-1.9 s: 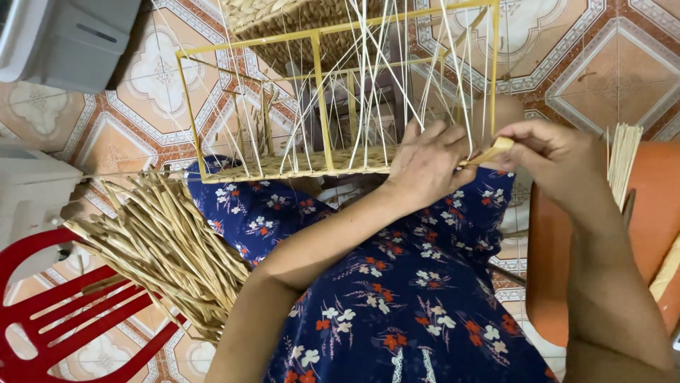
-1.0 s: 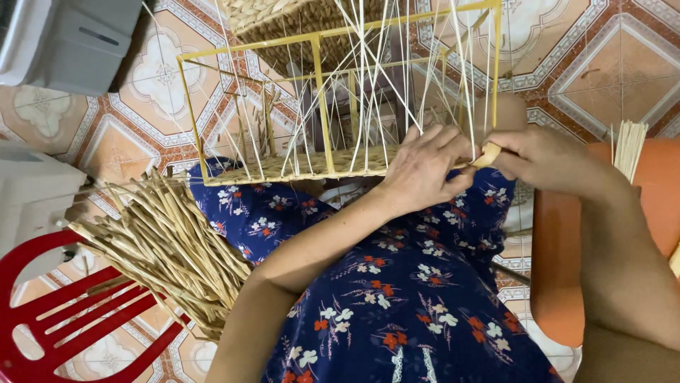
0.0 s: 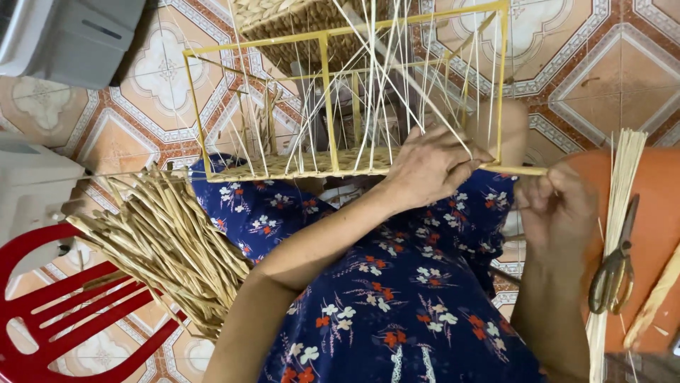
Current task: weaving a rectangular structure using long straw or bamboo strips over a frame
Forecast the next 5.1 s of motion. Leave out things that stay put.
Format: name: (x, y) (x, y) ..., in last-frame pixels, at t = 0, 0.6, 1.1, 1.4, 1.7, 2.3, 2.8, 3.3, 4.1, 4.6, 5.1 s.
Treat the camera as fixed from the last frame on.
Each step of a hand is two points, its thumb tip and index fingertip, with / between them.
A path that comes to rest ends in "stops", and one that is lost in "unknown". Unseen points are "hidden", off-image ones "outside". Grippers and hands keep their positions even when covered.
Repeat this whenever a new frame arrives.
yellow wire basket frame with woven side: (346, 109) (344, 107) (348, 105) (345, 105) (351, 103) (353, 96) (335, 82) (338, 72) (360, 75) (328, 86) (330, 98)
short flat straw strip: (515, 169) (486, 142) (524, 162) (520, 172) (521, 182) (541, 135) (498, 108) (500, 82) hidden hidden (360, 175)
left hand: (477, 170)/(487, 161) (481, 162)/(473, 149) (483, 179)/(482, 163) (480, 174)/(485, 156) (440, 193)/(443, 172) (281, 143)/(264, 134) (339, 125)/(323, 102) (393, 100)/(373, 90) (344, 119)/(324, 89) (276, 112)/(248, 94) (289, 141)/(276, 130)
right hand: (565, 175)/(555, 200) (511, 149)/(506, 146) (515, 166)/(530, 149) (517, 178)/(530, 167) (502, 179)/(518, 165) (521, 111)/(540, 109) (490, 100)/(503, 64) (472, 86)/(483, 75) (482, 88)/(487, 78) (423, 121)/(414, 111) (320, 134)/(327, 124)

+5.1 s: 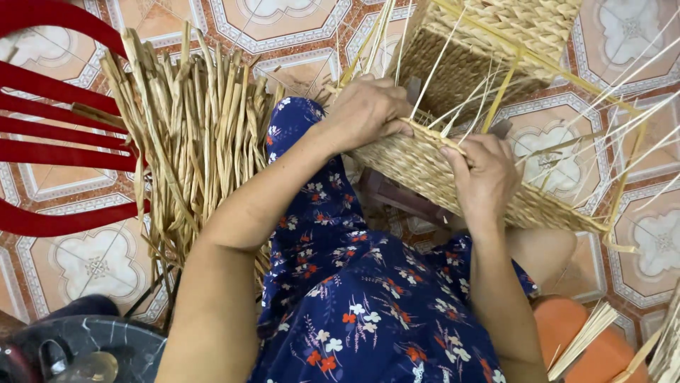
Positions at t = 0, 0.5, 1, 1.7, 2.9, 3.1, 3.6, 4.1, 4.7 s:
yellow wire basket frame with woven side: (483, 133) (467, 125) (483, 129) (481, 121) (452, 113) (443, 112) (439, 112) (421, 126) (414, 131)
red plastic chair: (58, 122) (58, 122) (58, 122) (58, 122) (58, 122) (58, 122) (58, 122) (58, 122) (59, 163)
left hand: (409, 136)/(403, 118) (345, 103)/(328, 83) (345, 133)/(347, 123) (369, 181)/(367, 174) (377, 163)/(372, 151) (373, 163)/(366, 150) (357, 164)/(350, 154) (360, 200)/(361, 183) (54, 213)/(25, 224)
right hand: (444, 151)/(457, 149) (430, 164)/(438, 157) (428, 173)/(437, 164) (422, 164)/(433, 154) (402, 173)/(411, 160) (402, 174)/(409, 161) (399, 173)/(404, 161) (381, 177)/(383, 164) (399, 168)/(400, 160)

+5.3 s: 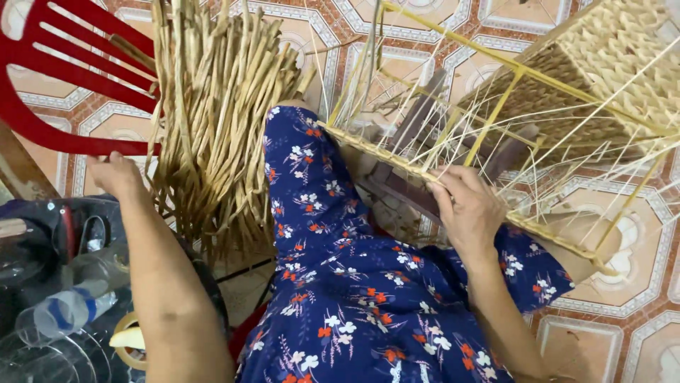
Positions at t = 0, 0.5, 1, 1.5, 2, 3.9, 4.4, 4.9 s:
yellow wire basket frame with woven side: (483, 138) (480, 124) (473, 115) (470, 115) (479, 114) (493, 133) stops
red plastic chair: (85, 64) (64, 77) stops
dark purple plastic stool: (436, 154) (436, 154) (449, 134) (437, 135) (443, 130) (408, 120) stops
left hand: (112, 152)/(101, 145) (328, 114)/(322, 80) (345, 101)/(332, 73) (339, 103)/(328, 77) (341, 103)/(327, 71) (209, 87)/(218, 92) (201, 78)/(191, 70) (180, 48)/(180, 44)
right hand: (430, 184)/(434, 173) (435, 242)/(430, 233) (418, 184)/(415, 161) (417, 194)/(401, 166) (412, 190)/(415, 162) unknown

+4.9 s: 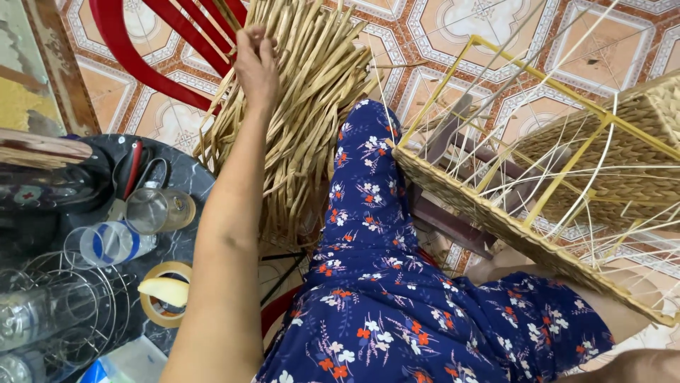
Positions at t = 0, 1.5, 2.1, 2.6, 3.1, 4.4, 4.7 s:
yellow wire basket frame with woven side: (542, 189) (548, 184) (544, 180) (543, 173) (543, 173) (550, 180) (555, 184)
long dried straw strip: (255, 37) (427, 165) (427, 176) (429, 159) (420, 167) (451, 213) (446, 189)
left hand: (265, 39)/(266, 35) (417, 147)/(412, 124) (400, 135)/(409, 126) (368, 112)/(365, 108) (380, 117)/(389, 115) (423, 153)/(427, 131) (425, 157)/(424, 138)
right hand: (664, 297)/(660, 280) (422, 171)/(424, 143) (420, 152)/(411, 139) (439, 176)/(447, 160) (432, 192)/(437, 177) (507, 196)/(509, 190) (461, 186)/(467, 180)

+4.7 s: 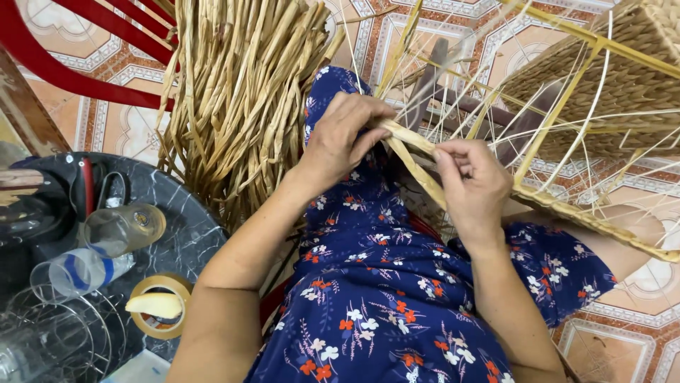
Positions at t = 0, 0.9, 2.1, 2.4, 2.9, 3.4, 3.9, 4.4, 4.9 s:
long dried straw strip: (416, 160) (376, 129) (426, 182) (500, 107) (465, 92) (445, 166) (439, 160) (437, 165) (423, 185)
left hand: (388, 129)/(382, 109) (363, 104)/(371, 104) (390, 111)/(389, 108) (403, 131)/(396, 122) (399, 118)/(396, 110) (417, 141)/(426, 127) (394, 123)/(395, 116) (422, 146)/(421, 138) (422, 116)/(417, 114)
right hand: (434, 152)/(439, 145) (401, 133)/(388, 128) (462, 259)/(460, 228) (478, 198)/(474, 182) (448, 132)/(442, 128) (451, 184)/(469, 147) (453, 188)/(464, 178) (444, 148)/(447, 138) (431, 148)/(422, 140)

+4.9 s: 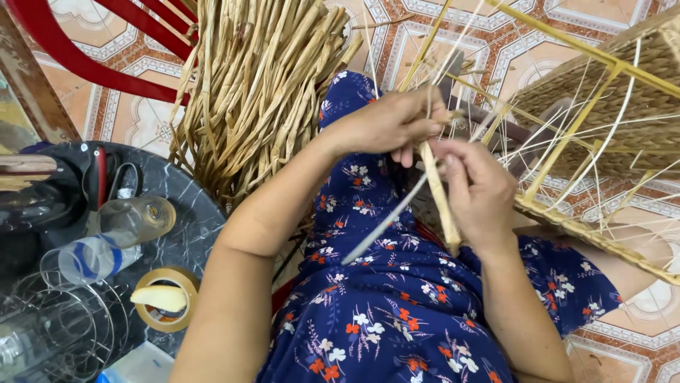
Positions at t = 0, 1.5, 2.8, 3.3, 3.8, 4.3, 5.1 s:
yellow wire basket frame with woven side: (544, 149) (536, 139) (567, 151) stops
long dried straw strip: (438, 191) (435, 181) (452, 194) (447, 193) (446, 191) (474, 203) (457, 187)
long dried straw strip: hidden (276, 40) hidden (490, 169) (550, 221) (493, 178) (552, 103)
left hand: (442, 123)/(436, 120) (273, 59)/(280, 65) (457, 145)/(457, 134) (434, 166)/(436, 157) (444, 148)/(440, 140) (463, 161)/(468, 149) (468, 135)/(461, 134)
right hand: (449, 154)/(440, 146) (463, 167)/(464, 151) unknown

